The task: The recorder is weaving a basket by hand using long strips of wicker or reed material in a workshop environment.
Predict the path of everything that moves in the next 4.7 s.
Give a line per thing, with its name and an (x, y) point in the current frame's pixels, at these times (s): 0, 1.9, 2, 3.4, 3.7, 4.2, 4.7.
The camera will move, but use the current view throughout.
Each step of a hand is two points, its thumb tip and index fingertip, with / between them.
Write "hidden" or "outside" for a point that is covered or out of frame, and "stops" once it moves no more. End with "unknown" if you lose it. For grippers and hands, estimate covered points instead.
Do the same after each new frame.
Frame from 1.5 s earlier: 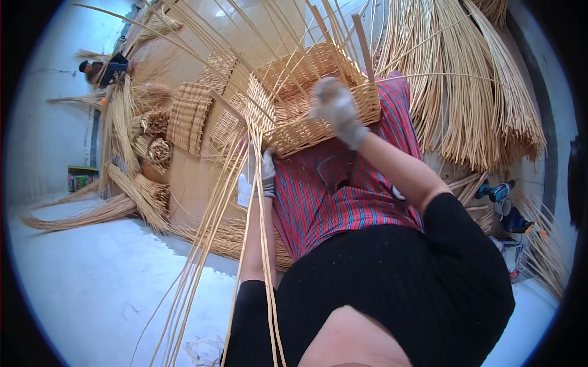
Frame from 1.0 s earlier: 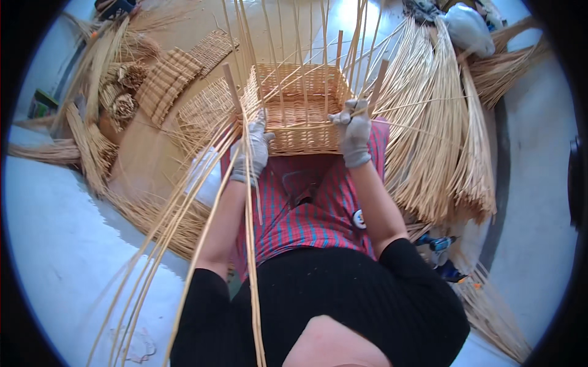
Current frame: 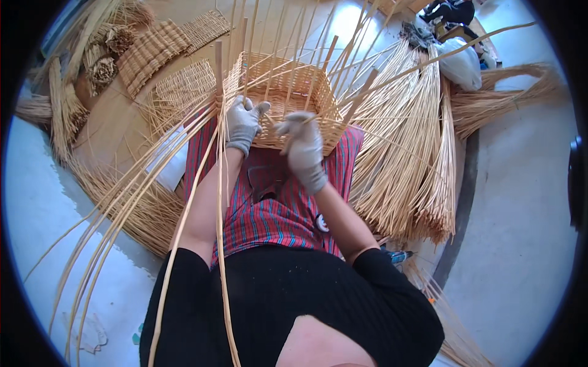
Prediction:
left hand: (259, 104)/(253, 105) (301, 95)/(302, 86) (313, 87)/(314, 77) (185, 121)/(196, 106) (235, 127)/(212, 112) (242, 108)/(223, 96) (238, 107)/(220, 99)
right hand: (299, 117)/(294, 112) (327, 117)/(340, 116) (325, 117)/(340, 116) (305, 105)/(292, 126) (305, 115)/(301, 115) (250, 50)/(252, 27) (250, 61)/(254, 29)

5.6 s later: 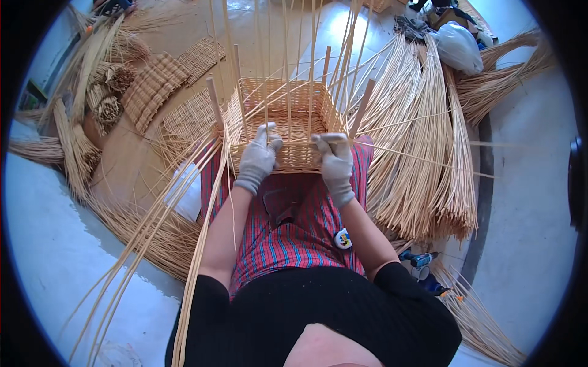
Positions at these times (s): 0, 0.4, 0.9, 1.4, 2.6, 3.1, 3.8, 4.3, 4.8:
left hand: (275, 145)/(269, 137) (281, 134)/(275, 129) (282, 130)/(276, 124) (279, 132)/(273, 119) (223, 165)/(209, 152) (213, 171)/(215, 166) (261, 135)/(258, 138) (275, 125)/(264, 110) (306, 125)/(291, 121)
right hand: (315, 136)/(319, 130) (312, 134)/(311, 120) (325, 122)/(327, 108) (363, 141)/(360, 138) (219, 215)/(203, 198) (282, 133)/(281, 122) (307, 114)/(314, 95) (338, 134)/(341, 131) (363, 130)/(365, 117)

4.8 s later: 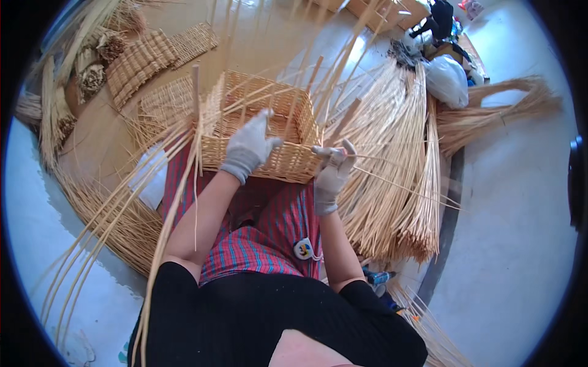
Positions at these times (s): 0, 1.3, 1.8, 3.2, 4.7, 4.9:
left hand: (283, 130)/(268, 122) (217, 153)/(214, 145) (213, 145)/(201, 129) (210, 136)/(199, 124) (291, 132)/(282, 136) (296, 138)/(291, 134)
right hand: (339, 143)/(343, 131) (306, 156)/(314, 141) (212, 213)/(212, 204) (296, 147)/(301, 136) (338, 118)/(349, 106) (325, 165)/(329, 155)

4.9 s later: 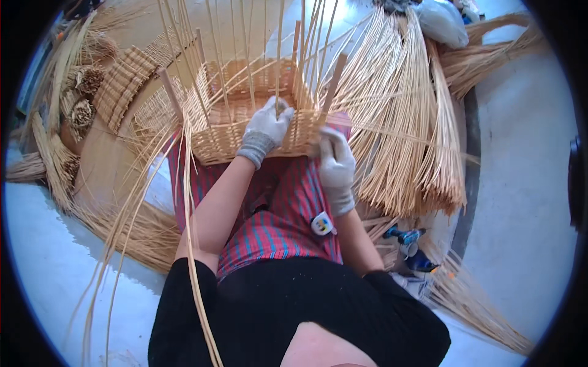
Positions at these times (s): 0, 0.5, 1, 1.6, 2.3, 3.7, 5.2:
left hand: (289, 111)/(284, 107) (200, 151)/(185, 133) (199, 150)/(185, 132) (207, 140)/(206, 121) (234, 112)/(234, 119) (297, 125)/(301, 108) (340, 76)/(338, 60)
right hand: (325, 132)/(327, 121) (188, 81)/(236, 83) (179, 80)/(183, 81) (273, 104)/(260, 113) (290, 110)/(281, 105) (322, 134)/(316, 127) (317, 97)/(327, 97)

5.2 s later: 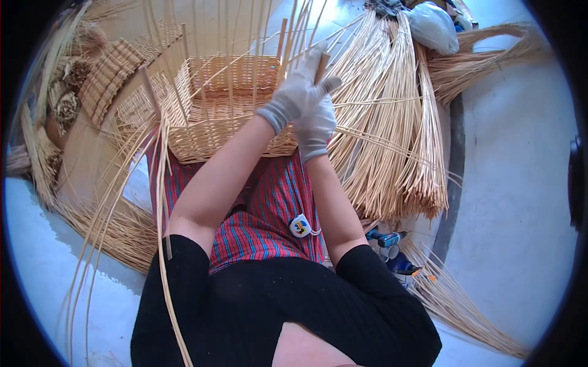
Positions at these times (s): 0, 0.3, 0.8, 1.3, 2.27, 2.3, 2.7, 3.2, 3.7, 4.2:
rectangular wicker basket with upright stakes: (234, 110) (226, 110) (210, 115) (221, 107) (240, 110) (241, 110) (234, 110) (228, 108) (234, 110) (234, 109)
left hand: (322, 76)/(322, 60) (189, 142)/(186, 135) (170, 146)/(164, 124) (195, 129)/(177, 105) (196, 120)/(181, 111) (195, 120)/(179, 113) (188, 116)/(175, 106) (222, 114)/(221, 113) (238, 107)/(235, 99) (266, 109)/(260, 112)
right hand: (298, 97)/(309, 98) (303, 99)/(317, 92) (160, 207)/(165, 196) (282, 108)/(275, 108) (184, 76)/(176, 33) (184, 75)/(170, 36) (241, 94)/(253, 71) (262, 103)/(266, 91) (315, 121)/(316, 110) (295, 119)/(305, 101)

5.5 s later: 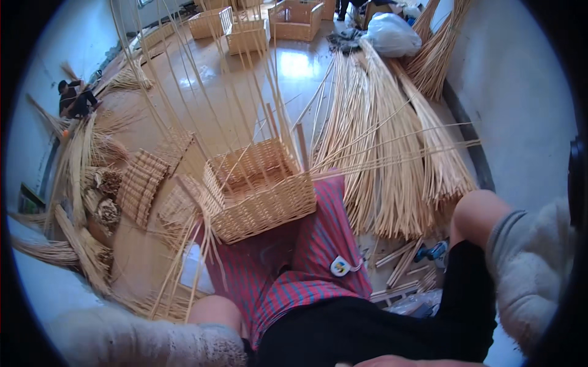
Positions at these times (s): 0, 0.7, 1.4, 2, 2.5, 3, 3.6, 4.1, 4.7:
left hand: outside outside (233, 315)/(204, 302) (215, 223)/(202, 218) (230, 230)/(225, 221) (234, 200)/(229, 196) (267, 186)/(266, 193) (291, 195)/(298, 170) (269, 189)/(266, 178)
right hand: (522, 171)/(535, 110) (525, 182)/(542, 145) (370, 180)/(375, 154) (227, 264)/(221, 258) (273, 189)/(264, 191) (229, 167)/(225, 146) (279, 157)/(281, 134) (343, 125)/(342, 115) (299, 165)/(312, 147)

